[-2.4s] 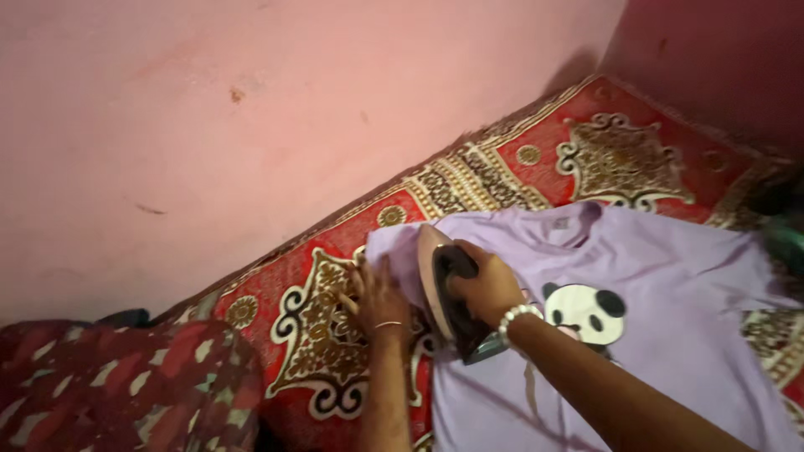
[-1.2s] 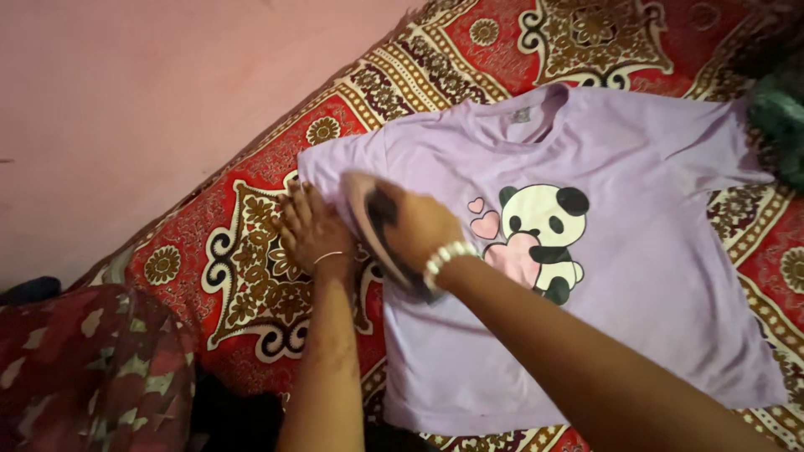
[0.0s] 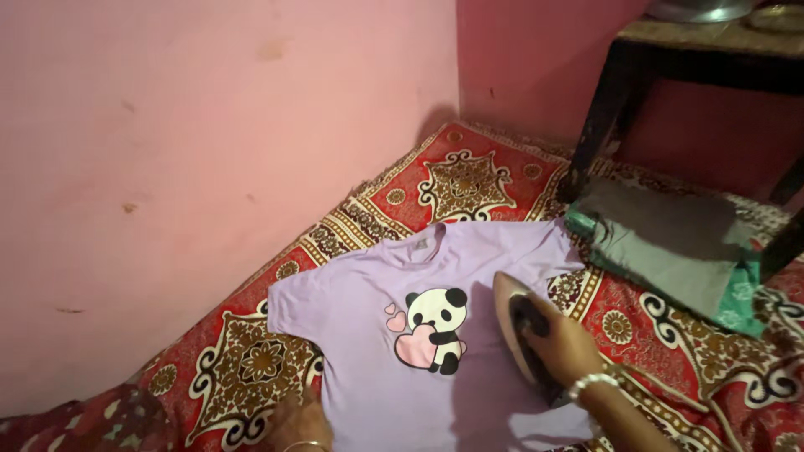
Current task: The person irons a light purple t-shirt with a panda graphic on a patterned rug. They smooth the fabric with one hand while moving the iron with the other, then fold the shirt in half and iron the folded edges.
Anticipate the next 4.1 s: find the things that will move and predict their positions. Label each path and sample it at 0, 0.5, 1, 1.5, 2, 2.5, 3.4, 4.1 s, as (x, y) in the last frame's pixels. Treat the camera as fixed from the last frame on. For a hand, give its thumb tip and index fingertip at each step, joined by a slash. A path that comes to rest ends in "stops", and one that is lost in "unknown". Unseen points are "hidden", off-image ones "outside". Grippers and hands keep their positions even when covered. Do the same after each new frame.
clothes iron with black handle: (528, 336) (514, 333) (503, 321) (535, 282) (528, 299) (501, 272) (578, 385) (526, 390)
left hand: (347, 422)/(324, 383) (465, 323)/(444, 293) (460, 325)/(444, 295) (460, 321)/(443, 293) (464, 319)/(447, 289) (463, 319)/(443, 292) (459, 321)/(443, 292) (455, 395)/(439, 351)
right hand: (528, 336)/(536, 297) (515, 318)/(523, 292) (506, 309)/(513, 283) (527, 264)/(541, 243) (522, 286)/(522, 264) (497, 263)/(495, 238) (573, 380)/(573, 344) (540, 400)/(524, 355)

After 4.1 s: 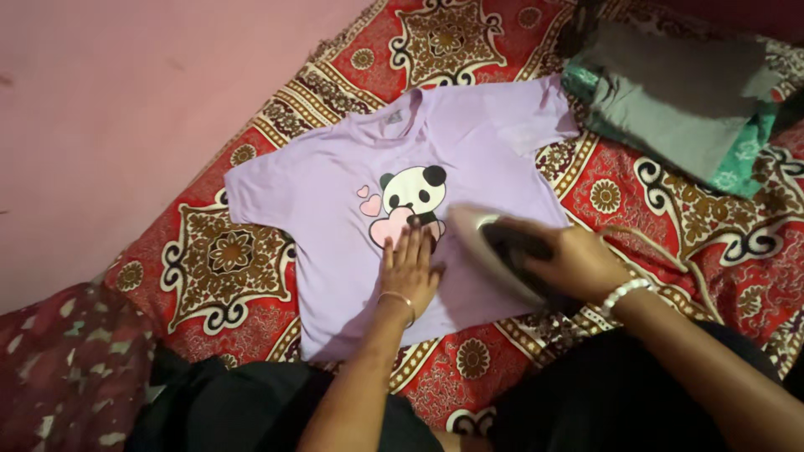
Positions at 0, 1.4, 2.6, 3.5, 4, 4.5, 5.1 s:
clothes iron with black handle: (509, 256) (424, 344) (417, 352) (568, 303) (475, 270) (481, 247) (496, 171)
left hand: (439, 267)/(422, 228) (359, 330)/(358, 295) (369, 314)/(363, 283) (371, 319)/(362, 283) (368, 316)/(360, 277) (376, 291)/(356, 252) (372, 273)/(347, 240)
right hand: (522, 264)/(509, 223) (441, 344)/(439, 322) (433, 354)/(433, 334) (578, 306)/(591, 281) (477, 257)/(488, 218) (482, 230)/(492, 197) (495, 155)/(507, 124)

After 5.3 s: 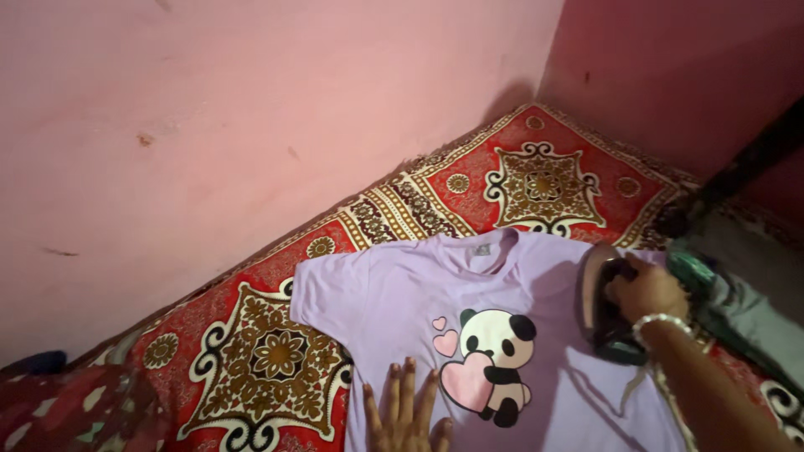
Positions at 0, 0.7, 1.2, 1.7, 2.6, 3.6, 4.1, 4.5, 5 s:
clothes iron with black handle: (611, 304) (491, 418) (385, 349) (368, 335) (374, 348) (691, 392) (770, 394) stops
light purple panda t-shirt: (492, 364) (492, 364) (492, 364) (501, 366) (510, 364) (510, 364) (510, 364) (507, 367) (647, 353)
left hand: (447, 415)/(431, 370) (424, 379)/(407, 341) (328, 298)/(293, 287) (295, 285)/(289, 291) (342, 312)/(329, 282) outside/(505, 409) (443, 255)/(426, 223) (446, 260)/(437, 241) (583, 208)/(616, 189)
right hand: (611, 284)/(625, 257) (492, 417)/(494, 361) (382, 337)/(389, 309) (365, 323)/(372, 294) (370, 335)/(375, 305) (712, 385)/(728, 349) (590, 276)/(597, 242) (516, 258)/(520, 246) (634, 170)/(603, 178)

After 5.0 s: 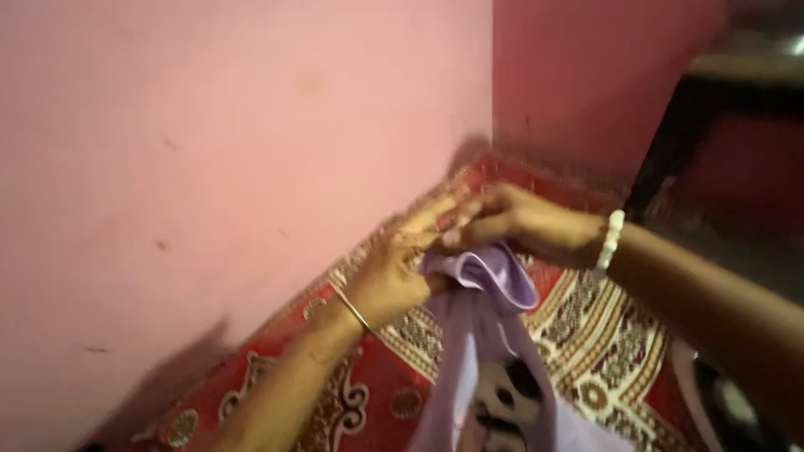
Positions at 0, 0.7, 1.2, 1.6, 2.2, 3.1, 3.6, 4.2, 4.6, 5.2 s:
clothes iron with black handle: (726, 402) (726, 402) (726, 402) (726, 402) (726, 402) (726, 402) (733, 397) outside outside outside
light purple panda t-shirt: (496, 377) hidden hidden outside (665, 400) (468, 422) (478, 446) outside outside (473, 451)
left hand: (445, 270)/(461, 254) outside/(381, 432) outside (278, 354)/(295, 338) (163, 284)/(134, 219) outside outside outside outside/(395, 439) (354, 451)/(357, 445)
right hand: (466, 239)/(460, 243) (601, 144)/(555, 102) (770, 29)/(672, 43) outside outside outside (695, 415)/(717, 402) outside/(520, 444) outside outside

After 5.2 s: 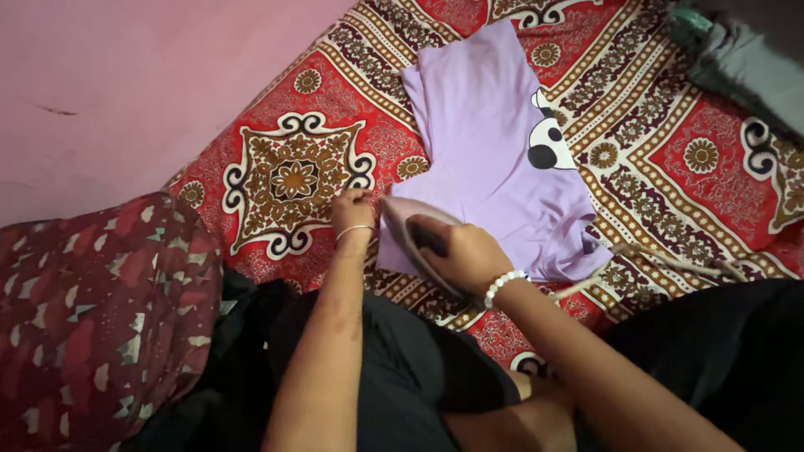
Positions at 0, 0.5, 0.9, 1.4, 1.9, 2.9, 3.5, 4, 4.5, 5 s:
clothes iron with black handle: (427, 246) (433, 267) (481, 259) (502, 211) (512, 207) (556, 159) (496, 197) (451, 130) (461, 150) (466, 162)
light purple panda t-shirt: (492, 163) (492, 162) (489, 152) (484, 144) stops
left hand: (369, 197)/(371, 192) (385, 205)/(377, 200) (391, 219)/(372, 208) (399, 206)/(382, 178) (459, 227)/(436, 184) (460, 224)/(437, 186) (460, 232)/(437, 192) (457, 230)/(433, 189) (456, 223)/(432, 184) (437, 186)/(420, 152)
right hand: (423, 250)/(414, 220) (433, 260)/(419, 231) (484, 252)/(484, 208) (493, 211)/(516, 171) (506, 203)/(520, 172) (552, 157)/(568, 126) (496, 202)/(494, 166) (452, 129)/(459, 97) (458, 144)/(464, 114) (467, 159)/(472, 131)

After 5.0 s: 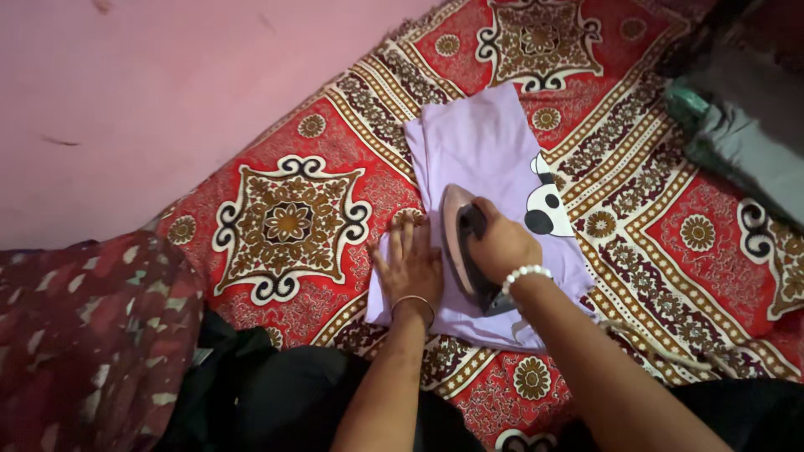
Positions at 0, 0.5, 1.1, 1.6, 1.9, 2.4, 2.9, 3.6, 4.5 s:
clothes iron with black handle: (471, 247) (461, 203) (498, 286) (611, 288) (580, 276) (488, 253) (462, 195) (471, 221) (452, 169)
left hand: (437, 250)/(422, 214) (435, 237)/(422, 205) (431, 241)/(419, 210) (449, 274)/(439, 238) (447, 275)/(439, 238) (448, 275)/(433, 235) (447, 279)/(426, 240) (446, 272)/(430, 233) (428, 219)/(408, 191)
right hand: (470, 230)/(476, 200) (460, 187)/(469, 155) (500, 283)/(511, 247) (602, 288)/(645, 248) (579, 257)/(606, 229) (481, 244)/(495, 205) (451, 184)/(462, 152) (465, 204)/(473, 172) (452, 155)/(456, 127)

